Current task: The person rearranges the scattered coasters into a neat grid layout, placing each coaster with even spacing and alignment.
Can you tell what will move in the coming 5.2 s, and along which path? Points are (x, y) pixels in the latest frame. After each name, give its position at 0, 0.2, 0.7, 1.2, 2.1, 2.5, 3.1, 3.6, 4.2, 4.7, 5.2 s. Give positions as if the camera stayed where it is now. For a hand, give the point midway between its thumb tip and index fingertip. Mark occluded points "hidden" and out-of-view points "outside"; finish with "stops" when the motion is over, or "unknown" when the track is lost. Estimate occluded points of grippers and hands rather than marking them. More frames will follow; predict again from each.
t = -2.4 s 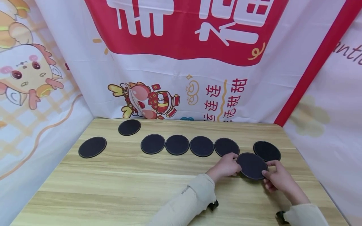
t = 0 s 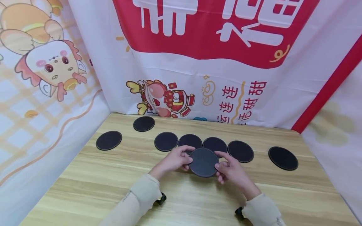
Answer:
round black coaster: (204, 162) (197, 163) (184, 162) (169, 164) (156, 166) (156, 168) stops
left hand: (191, 154) (185, 156) (172, 156) (157, 160) (143, 160) (141, 163) (143, 163) (145, 158) (181, 155) (230, 150) (260, 154)
right hand: (212, 158) (206, 159) (191, 159) (176, 161) (168, 164) (169, 166) (167, 166) (168, 165) (199, 162) (246, 159) unknown

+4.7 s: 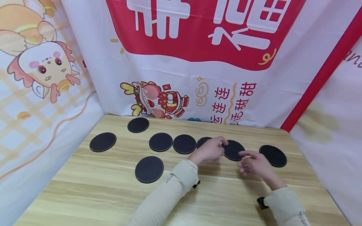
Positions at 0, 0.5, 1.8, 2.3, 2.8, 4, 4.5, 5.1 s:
round dark green-black coaster: (273, 156) hidden (270, 160) (273, 159) (274, 156) (259, 149) (246, 150) (227, 152)
left hand: (223, 148) (251, 151) (262, 157) (262, 157) (258, 152) (243, 143) (231, 144) (213, 145)

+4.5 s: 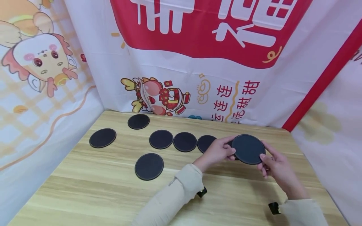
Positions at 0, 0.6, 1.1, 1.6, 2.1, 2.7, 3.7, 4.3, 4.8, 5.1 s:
round dark green-black coaster: (248, 149) (228, 151) (211, 152) (197, 156) (185, 162) (181, 166) stops
left hand: (233, 143) (214, 144) (198, 145) (184, 149) (174, 157) (171, 161) (163, 159) (166, 159) (165, 158) (136, 138)
right hand: (257, 147) (235, 149) (219, 149) (203, 153) (191, 158) (188, 163) (186, 169) stops

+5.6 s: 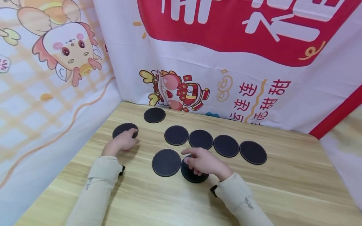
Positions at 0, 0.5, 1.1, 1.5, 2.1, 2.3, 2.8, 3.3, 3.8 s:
round black coaster: (125, 132) (130, 135) (130, 135) (136, 127) (144, 126) (148, 127) (161, 127) (179, 128) (193, 134)
left hand: (136, 134) (123, 130) (124, 130) (123, 125) (131, 122) (136, 122) (148, 122) (166, 122) (181, 129)
right hand: (180, 156) (146, 136) (139, 131) (146, 125) (157, 121) (160, 123) (170, 125) (189, 125) (202, 131)

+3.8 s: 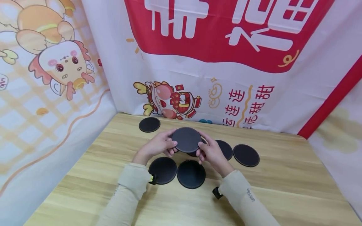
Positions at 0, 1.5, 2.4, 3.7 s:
round black coaster: (186, 139) (221, 153) (226, 163) (222, 176)
left hand: (175, 135) (209, 148) (213, 159) (208, 169)
right hand: (195, 136) (229, 152) (232, 161) (227, 171)

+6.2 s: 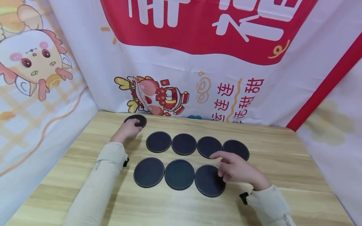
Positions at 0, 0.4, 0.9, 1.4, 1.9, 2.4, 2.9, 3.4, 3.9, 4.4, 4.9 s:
round black coaster: (135, 122) (133, 126) (133, 128) (133, 128) (135, 127) (138, 120) (143, 118) (148, 119) (156, 119) (167, 121) (179, 125)
left hand: (140, 124) (137, 129) (126, 124) (130, 127) (126, 125) (129, 119) (132, 115) (137, 115) (145, 113) (156, 115) (168, 119)
right hand: (211, 161) (177, 148) (143, 122) (135, 126) (138, 123) (142, 113) (154, 111) (156, 114) (164, 114) (175, 115) (187, 120)

